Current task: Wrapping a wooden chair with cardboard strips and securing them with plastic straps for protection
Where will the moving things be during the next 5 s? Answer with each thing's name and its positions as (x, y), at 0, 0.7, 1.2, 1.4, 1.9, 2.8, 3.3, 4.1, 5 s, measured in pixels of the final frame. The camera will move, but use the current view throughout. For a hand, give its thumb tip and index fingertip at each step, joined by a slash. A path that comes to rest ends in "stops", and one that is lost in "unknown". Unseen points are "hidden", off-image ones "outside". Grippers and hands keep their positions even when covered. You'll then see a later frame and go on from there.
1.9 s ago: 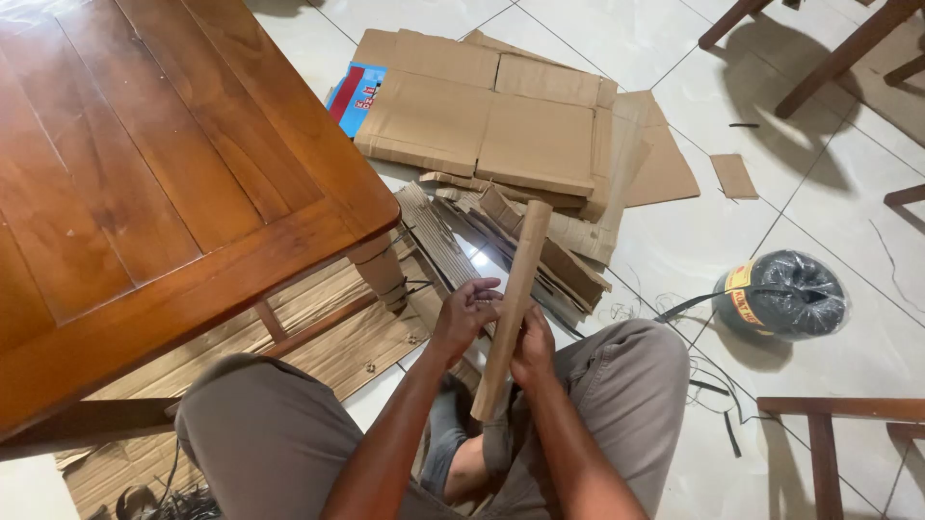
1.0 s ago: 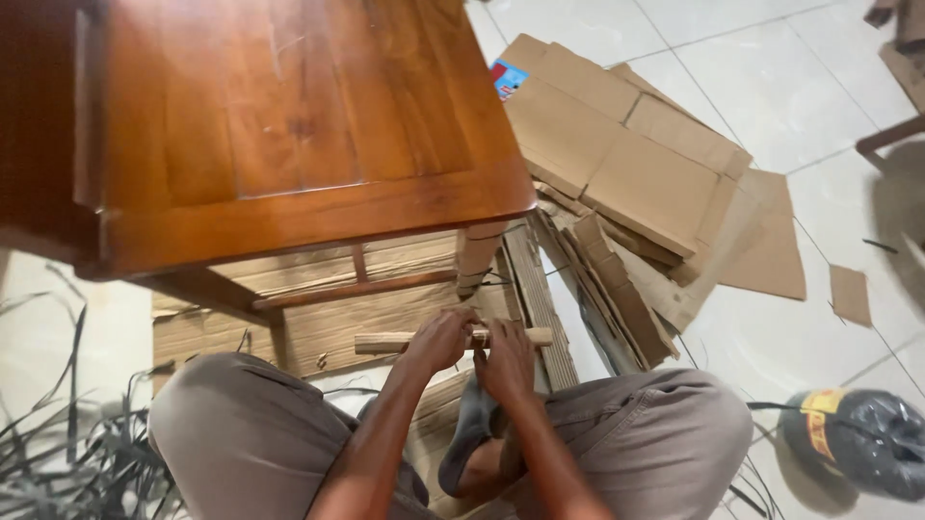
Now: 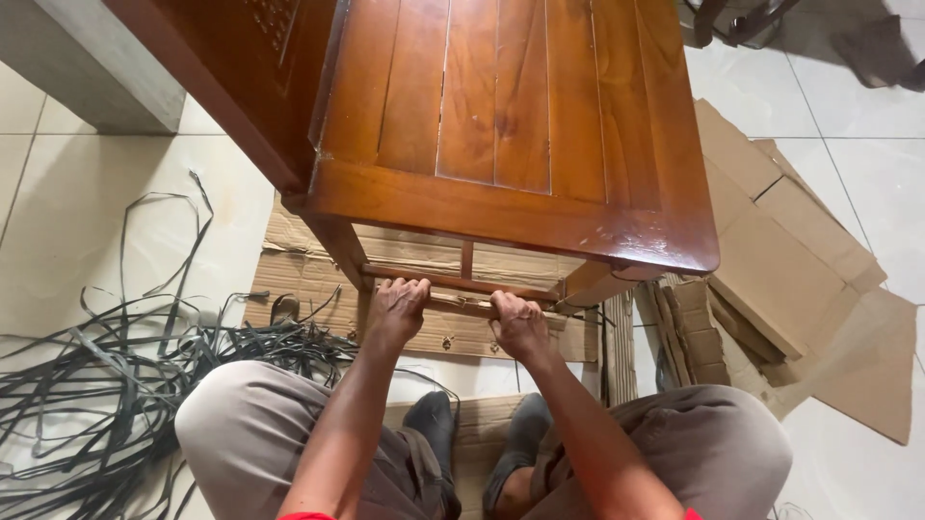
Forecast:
folded brown cardboard strip: (462, 302) (464, 292) (462, 285) (463, 281) (467, 283) (468, 283) stops
left hand: (413, 306)/(418, 300) (417, 293)/(423, 290) (419, 289)/(421, 276) (419, 290)/(422, 271) (454, 298)/(448, 263) (463, 296)/(449, 277) (460, 296)/(449, 276) (451, 293)/(450, 285) (442, 295)/(451, 280)
right hand: (494, 320)/(493, 306) (485, 305)/(489, 301) (486, 300)/(494, 286) (486, 296)/(488, 284) (489, 298)/(484, 279) (492, 305)/(498, 287) (493, 305)/(501, 287) (500, 309)/(501, 289) (478, 294)/(479, 278)

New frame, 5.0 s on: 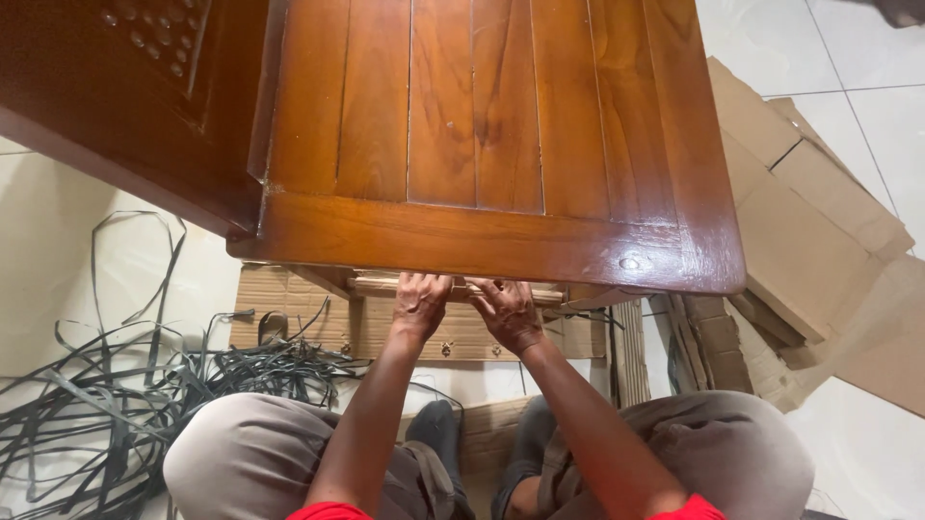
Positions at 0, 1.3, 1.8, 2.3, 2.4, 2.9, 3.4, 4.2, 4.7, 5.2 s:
black plastic strap: hidden hidden hidden hidden hidden hidden hidden (384, 386) (375, 377) (387, 360)
left hand: (433, 292)/(442, 276) (584, 292)/(586, 290) (619, 370)/(619, 364) (635, 391)/(632, 387) (628, 388)/(626, 384) (580, 372)/(581, 367) (506, 350)/(504, 347) (360, 370)/(353, 363) (333, 348)/(316, 337) (366, 354)/(366, 337)
right hand: (468, 297)/(468, 279) (562, 357)/(560, 322) (599, 415)/(615, 399) (584, 420)/(596, 406) (584, 411)/(589, 405) (537, 359)/(549, 353) (474, 362)/(479, 349) (388, 403)/(388, 382) (387, 399)/(386, 377) (391, 354)/(395, 353)

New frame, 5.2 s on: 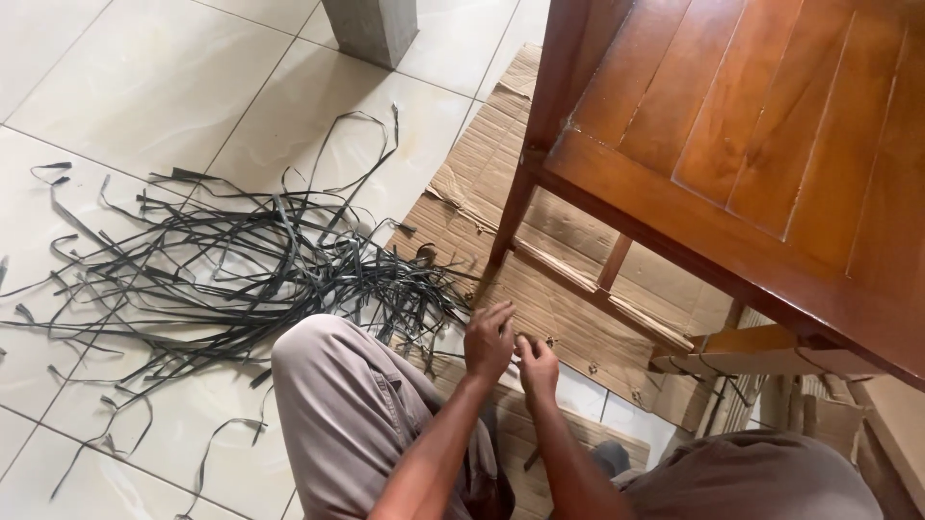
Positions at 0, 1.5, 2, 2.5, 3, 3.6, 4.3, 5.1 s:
black plastic strap: (516, 338) (581, 388) (503, 339) (467, 333) (462, 331) (483, 336) (499, 340) (477, 326)
left hand: (508, 322)/(515, 308) (559, 419)/(561, 423) (506, 348)/(492, 322) (437, 327)/(431, 324) (423, 318)/(419, 313) (471, 332)/(473, 312) (473, 345)/(486, 348) (467, 340)/(461, 322)
right hand: (519, 336)/(520, 338) (610, 345)/(603, 341) (505, 337)/(509, 328) (480, 349)/(482, 345) (474, 352)/(474, 350) (489, 341)/(488, 339) (512, 321)/(504, 324) (480, 335)/(494, 322)

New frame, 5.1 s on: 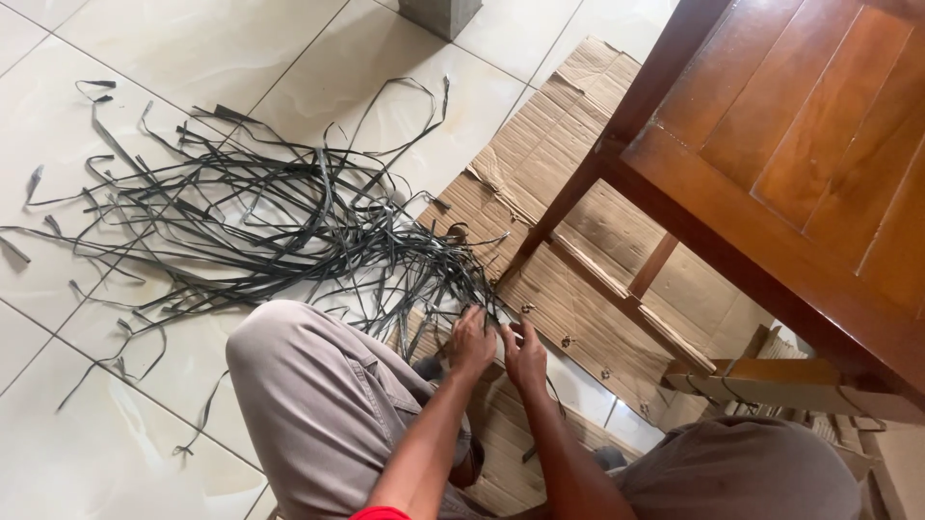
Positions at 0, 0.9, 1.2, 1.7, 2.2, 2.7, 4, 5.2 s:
black plastic strap: (500, 318) (507, 315) (505, 317) (505, 316) (524, 310) (541, 308) (641, 379) (651, 390)
left hand: (488, 330)/(484, 312) (464, 303)/(468, 297) (484, 312)/(475, 303) (503, 320)/(498, 309) (503, 333)/(509, 325) (481, 318)/(482, 311) (661, 355)/(659, 352) (669, 332)/(672, 328)
right hand: (504, 326)/(519, 316) (519, 330)/(528, 329) (522, 326)/(522, 325) (517, 321)/(515, 315) (548, 302)/(546, 310) (620, 298)/(613, 297) (644, 376)/(638, 377) (653, 388)/(644, 394)

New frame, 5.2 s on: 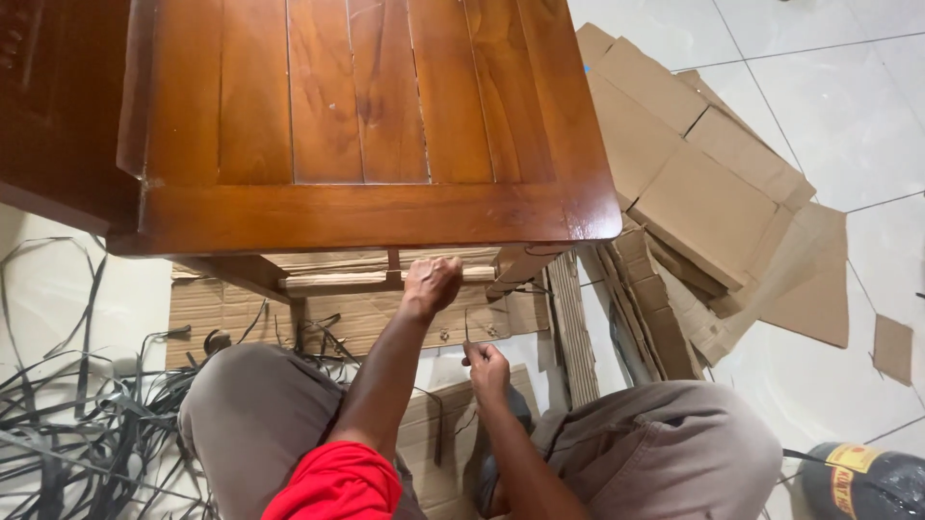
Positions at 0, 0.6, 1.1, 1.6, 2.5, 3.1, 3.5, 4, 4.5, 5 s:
black plastic strap: (467, 347) (468, 345) (459, 320) (462, 306) (461, 301) (459, 290) (457, 295) (457, 274) stops
left hand: (451, 281)/(450, 275) (462, 286)/(447, 294) (467, 273)/(453, 288) (460, 277)/(461, 287) (458, 268)/(458, 267) (457, 272)/(454, 270) (456, 271)/(454, 270) (456, 275)/(452, 275) stops
right hand: (466, 344)/(465, 353) (470, 312)/(468, 310) (464, 301)/(466, 305) (460, 305)/(464, 308) (463, 294)/(457, 302) (463, 285)/(455, 291) (463, 298)/(455, 305) (466, 268)/(458, 276) (472, 249)/(459, 250) (473, 301)/(473, 297)

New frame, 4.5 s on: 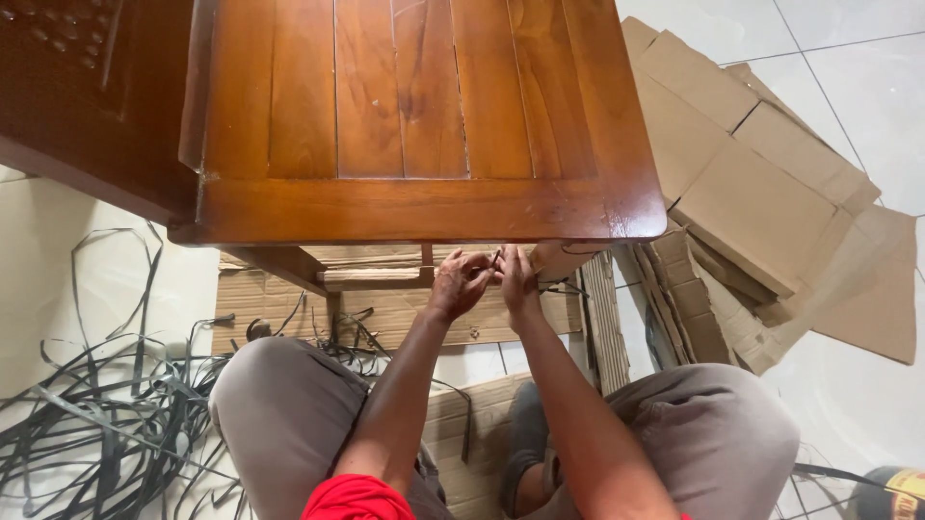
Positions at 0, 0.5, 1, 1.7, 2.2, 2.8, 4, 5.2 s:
black plastic strap: (496, 264) (496, 266) (493, 279) (493, 280) (495, 282) (493, 281) (503, 284) (508, 281)
right hand: (509, 237)/(495, 239) (508, 290)/(507, 286) (488, 288)/(492, 282) (492, 290)/(499, 277) (489, 288)/(493, 279) (495, 293)/(490, 300) (499, 289)/(499, 287) (503, 282)/(507, 282)

